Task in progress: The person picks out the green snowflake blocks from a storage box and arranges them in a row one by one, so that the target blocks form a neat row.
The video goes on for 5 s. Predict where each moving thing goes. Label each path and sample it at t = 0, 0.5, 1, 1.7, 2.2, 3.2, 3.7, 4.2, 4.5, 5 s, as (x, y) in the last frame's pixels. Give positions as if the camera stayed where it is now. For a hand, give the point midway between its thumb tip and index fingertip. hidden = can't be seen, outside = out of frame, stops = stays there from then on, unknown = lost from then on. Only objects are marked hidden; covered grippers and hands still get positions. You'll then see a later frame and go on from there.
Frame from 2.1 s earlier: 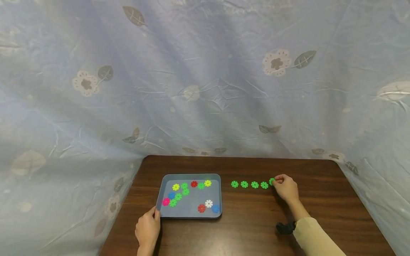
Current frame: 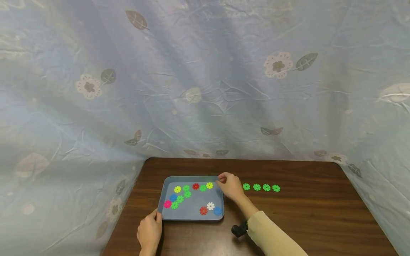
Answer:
green snowflake block: (203, 188) (203, 188) (203, 188) (203, 187) (203, 185) (225, 178) (248, 176) (269, 179) (279, 182) (285, 186)
right hand: (217, 180) (206, 185) (202, 187) (202, 188) (204, 184) (225, 176) (247, 174) (269, 177) (278, 180) (285, 184)

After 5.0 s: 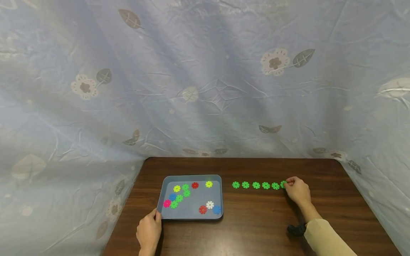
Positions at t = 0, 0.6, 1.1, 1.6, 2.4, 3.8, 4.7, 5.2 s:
green snowflake block: (187, 193) (187, 193) (187, 193) (187, 193) (187, 193) (186, 193) (192, 188) (209, 180)
right hand: (284, 182) (287, 184) (276, 180) (249, 176) (208, 181) (186, 192) (192, 186) (209, 178)

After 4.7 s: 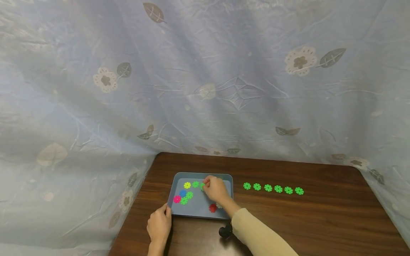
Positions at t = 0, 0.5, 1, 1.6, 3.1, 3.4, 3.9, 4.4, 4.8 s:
green snowflake block: (204, 186) (221, 180) (245, 176) (280, 180) (310, 191) stops
right hand: (203, 184) (221, 178) (244, 175) (280, 178) (313, 189) (307, 186) (279, 180) (247, 177) (228, 179)

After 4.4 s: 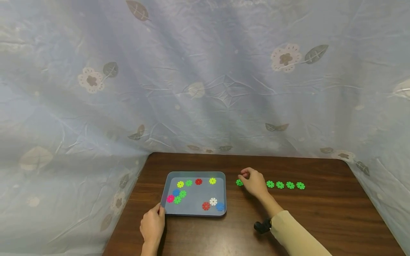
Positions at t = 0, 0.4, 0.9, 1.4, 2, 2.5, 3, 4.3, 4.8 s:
green snowflake block: (183, 194) (183, 194) (183, 194) (183, 194) (183, 194) (183, 193) (195, 184) (269, 175) (300, 180)
right hand: (239, 174) (220, 177) (200, 182) (187, 189) (182, 192) (185, 191) (196, 183) (270, 173) (300, 178)

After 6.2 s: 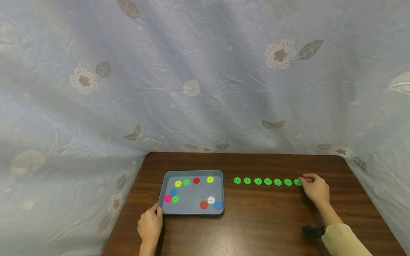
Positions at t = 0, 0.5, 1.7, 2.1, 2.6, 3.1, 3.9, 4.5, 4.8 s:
green snowflake block: (176, 199) (176, 199) (176, 199) (176, 199) (175, 197) (175, 197) (193, 182) (243, 167) (276, 169)
right hand: (300, 177) (257, 172) (187, 188) (178, 193) (174, 195) (176, 199) (191, 180) (243, 164) (275, 165)

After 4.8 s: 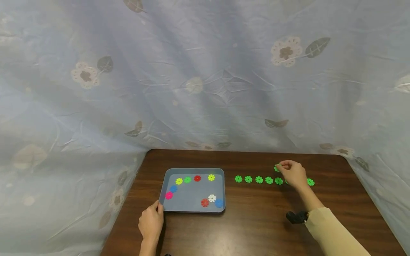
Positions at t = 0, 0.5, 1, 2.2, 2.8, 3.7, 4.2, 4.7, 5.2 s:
green snowflake block: (277, 168) (318, 180) stops
right hand: (276, 164) (318, 177) (321, 179) (262, 164) (217, 167) (189, 178) stops

